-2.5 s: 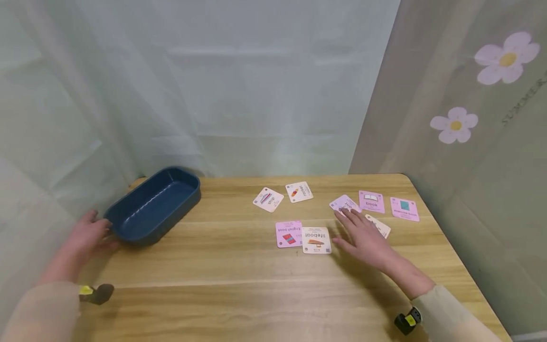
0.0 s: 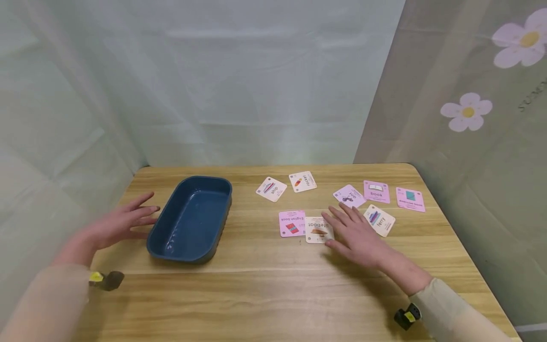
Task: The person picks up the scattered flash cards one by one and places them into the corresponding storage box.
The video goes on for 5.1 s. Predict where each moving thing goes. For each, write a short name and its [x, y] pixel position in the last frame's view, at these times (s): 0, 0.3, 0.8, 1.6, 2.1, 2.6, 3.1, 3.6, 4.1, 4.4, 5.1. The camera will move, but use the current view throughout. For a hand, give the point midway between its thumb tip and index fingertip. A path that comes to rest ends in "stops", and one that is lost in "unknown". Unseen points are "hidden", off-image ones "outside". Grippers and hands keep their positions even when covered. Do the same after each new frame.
dark blue plastic storage box: [191, 219] [191, 219] [192, 220] [197, 221] [197, 220] [197, 220] [197, 220] [197, 220] [198, 220] [200, 220] [208, 217]
cream ferry flash card: [380, 220] [380, 220] [371, 217] [373, 218] [373, 218] [368, 219] [368, 219] [367, 219] [370, 219] [369, 218] [364, 209]
left hand: [143, 203] [157, 202] [159, 205] [161, 207] [162, 208] [162, 207] [162, 207] [162, 207] [162, 206] [164, 206] [173, 203]
right hand: [316, 228] [329, 218] [360, 208] [370, 218] [367, 220] [364, 218] [363, 216] [361, 217] [367, 213] [370, 210] [372, 204]

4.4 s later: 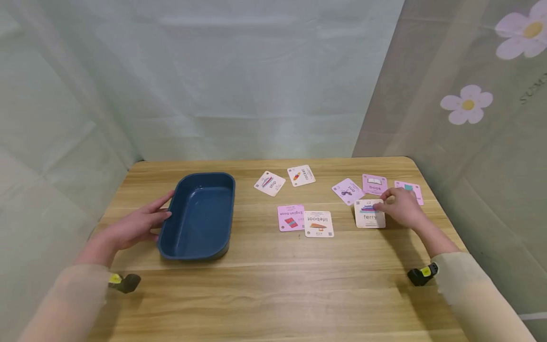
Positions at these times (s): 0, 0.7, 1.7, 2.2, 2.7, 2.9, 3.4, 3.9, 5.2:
cream ferry flash card: [369, 214] [365, 205] [326, 189] [297, 186] [273, 184] [259, 186] [232, 189] [216, 198] [219, 218]
right hand: [369, 205] [371, 199] [332, 183] [302, 178] [276, 175] [262, 175] [235, 179] [215, 186] [209, 191]

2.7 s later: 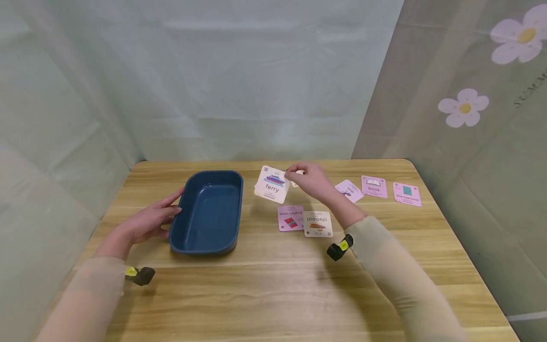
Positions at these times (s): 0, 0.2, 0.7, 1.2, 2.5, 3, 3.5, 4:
cream ferry flash card: [273, 184] [260, 186] [233, 189] [217, 198] [220, 217] stops
right hand: [276, 175] [263, 175] [236, 178] [216, 186] [210, 191] [213, 181] [228, 170] unknown

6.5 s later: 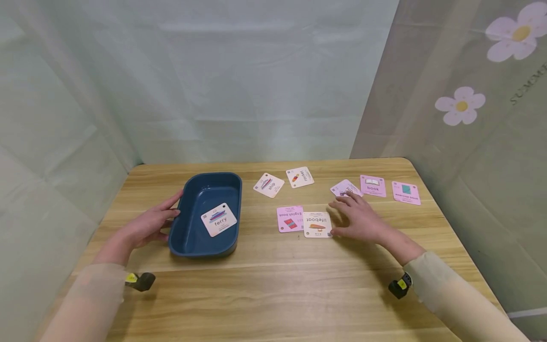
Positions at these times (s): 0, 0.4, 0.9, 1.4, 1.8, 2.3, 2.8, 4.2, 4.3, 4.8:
cream lifeboat flash card: [317, 224] [318, 224] [317, 224] [318, 225] [321, 226] [325, 227] [326, 227] [328, 224] stops
right hand: [321, 219] [320, 221] [319, 223] [319, 223] [323, 224] [326, 226] [326, 226] [330, 220] [330, 219] [332, 215]

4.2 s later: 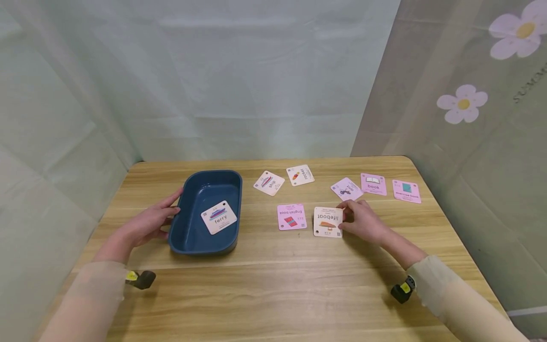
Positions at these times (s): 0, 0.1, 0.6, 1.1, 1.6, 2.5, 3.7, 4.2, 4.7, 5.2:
cream lifeboat flash card: [328, 222] [328, 221] [329, 221] [331, 221] [330, 219] [331, 208] [329, 194] [323, 191] [313, 187] [303, 184]
right hand: [330, 218] [330, 218] [332, 213] [334, 214] [335, 212] [338, 204] [336, 189] [331, 185] [320, 181] [310, 179]

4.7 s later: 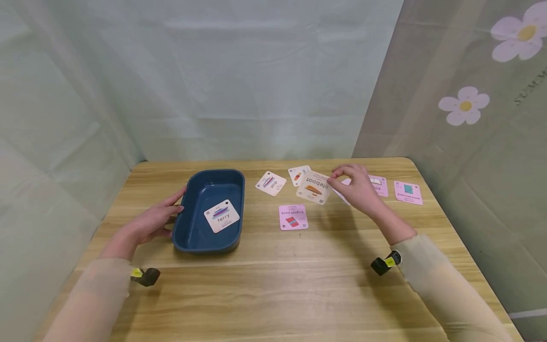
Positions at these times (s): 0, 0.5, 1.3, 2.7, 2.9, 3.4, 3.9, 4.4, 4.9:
cream lifeboat flash card: [315, 187] [305, 184] [287, 181] [246, 179] [240, 181] [227, 188] [220, 195] [219, 204] [215, 217]
right hand: [322, 182] [312, 179] [294, 175] [252, 173] [246, 174] [231, 179] [223, 185] [219, 195] [213, 204]

